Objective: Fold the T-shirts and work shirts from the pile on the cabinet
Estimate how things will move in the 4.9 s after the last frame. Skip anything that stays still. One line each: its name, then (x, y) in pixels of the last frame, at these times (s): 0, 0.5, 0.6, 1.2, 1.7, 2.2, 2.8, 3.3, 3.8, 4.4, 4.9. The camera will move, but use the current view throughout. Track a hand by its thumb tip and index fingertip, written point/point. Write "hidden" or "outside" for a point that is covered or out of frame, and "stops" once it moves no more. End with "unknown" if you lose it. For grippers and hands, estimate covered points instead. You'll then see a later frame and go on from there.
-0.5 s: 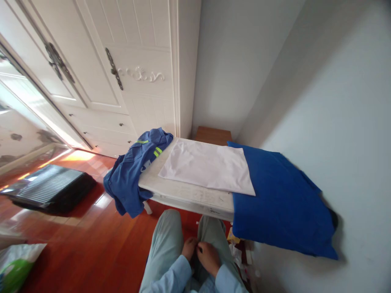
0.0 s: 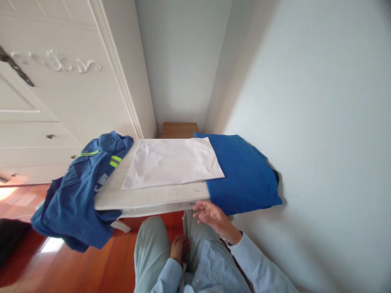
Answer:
white folded T-shirt: (173, 162) (173, 162) (173, 162) (173, 162) (174, 159) (181, 162) (185, 161) (193, 154) (255, 188) (288, 171) (255, 161)
left hand: (184, 235)/(185, 236) (185, 235)/(185, 237) (186, 236)/(185, 238) (202, 183)/(207, 184) (172, 178)/(177, 176) (133, 187)/(130, 185) (142, 166)/(142, 166) (149, 164)/(148, 164) (191, 167)/(188, 163) (215, 138)/(212, 136) (215, 115)/(214, 115)
right hand: (199, 216)/(195, 205) (209, 182)/(206, 179) (209, 182)/(207, 178) (218, 174)/(219, 172) (217, 170)/(215, 170) (218, 159)/(216, 159) (198, 143)/(200, 144) (215, 128)/(215, 126) (284, 158)/(281, 155) (309, 144)/(306, 141) (285, 166)/(290, 164)

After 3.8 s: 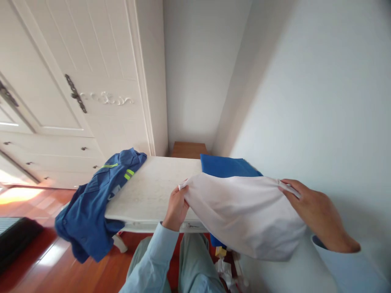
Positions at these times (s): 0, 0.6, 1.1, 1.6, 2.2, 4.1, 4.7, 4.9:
white folded T-shirt: (246, 213) (277, 201) (252, 188) (244, 194) (244, 191) (239, 203) (232, 198) (232, 198)
blue work shirt with reflective stripes: (97, 202) (97, 202) (97, 202) (97, 202) (97, 202) (97, 202) (97, 202) (100, 194)
left hand: (192, 187)/(190, 183) (215, 162)/(214, 160) (219, 140)/(218, 140) unknown
right hand: (282, 188)/(281, 184) (307, 176)/(305, 173) (287, 197)/(296, 196) (276, 217)/(275, 219) (261, 220)/(262, 217) (233, 165)/(233, 160) (213, 177)/(212, 173) (198, 191)/(200, 194)

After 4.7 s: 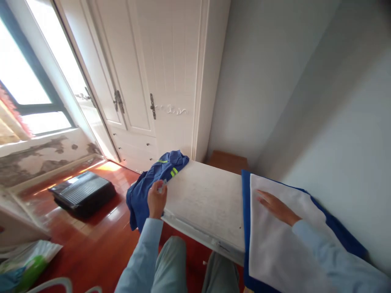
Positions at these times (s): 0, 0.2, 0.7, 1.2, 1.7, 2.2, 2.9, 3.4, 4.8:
blue work shirt with reflective stripes: (153, 181) (155, 182) (183, 201) (201, 222) (197, 218) (197, 223) (197, 215) (196, 206) (186, 201)
left hand: (168, 186)/(165, 183) (162, 180)/(160, 177) (212, 218)/(216, 210) (183, 211)/(181, 198) (146, 164)/(148, 166) (181, 188)/(178, 181) (188, 181)/(185, 173) (189, 174)/(186, 167) unknown
right hand: (257, 199)/(255, 194) (238, 209)/(239, 213) (209, 195)/(203, 199) (229, 198)/(231, 195) (253, 195)/(257, 192) (253, 205)/(255, 207) (258, 197)/(263, 198) unknown

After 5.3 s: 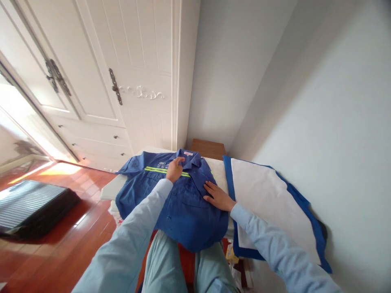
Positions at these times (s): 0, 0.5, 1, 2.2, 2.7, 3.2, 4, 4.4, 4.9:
blue work shirt with reflective stripes: (177, 199) (173, 202) (174, 202) (185, 199) (177, 199) (182, 197) (177, 218) (171, 236) (178, 189)
left hand: (178, 167)/(185, 159) (121, 171)/(118, 175) (143, 162)/(142, 165) (165, 167)/(162, 160) (136, 181)/(135, 173) (149, 224)/(138, 211) (107, 256)/(110, 246) (77, 254)/(81, 238) (104, 176)/(106, 158)
right hand: (204, 197)/(203, 186) (190, 184)/(192, 174) (190, 185)/(192, 177) (202, 171)/(204, 165) (191, 187)/(190, 182) (212, 255)/(215, 253) (223, 273)/(223, 253) (240, 267)/(235, 259) (237, 188)/(235, 174)

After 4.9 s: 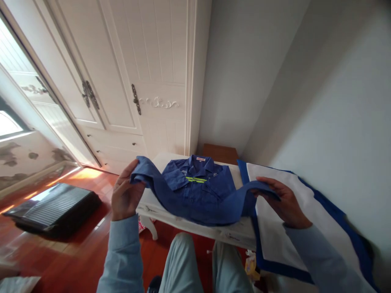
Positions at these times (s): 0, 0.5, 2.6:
blue work shirt with reflective stripes: (199, 193) (205, 180) (191, 209)
left hand: (136, 178)/(136, 163) (178, 156)/(173, 149) (183, 232)/(181, 226)
right hand: (261, 193)/(256, 178) (233, 168)/(235, 166) (211, 237)/(210, 226)

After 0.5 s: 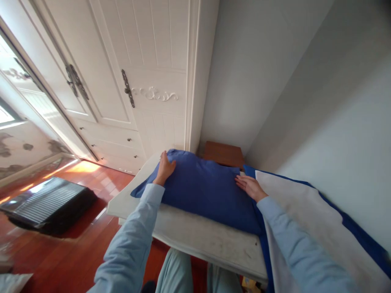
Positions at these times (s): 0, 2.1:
blue work shirt with reflective stripes: (205, 189) (186, 231)
left hand: (175, 161)/(169, 151) (172, 268)/(172, 254)
right hand: (239, 177)/(241, 174) (209, 291)/(208, 260)

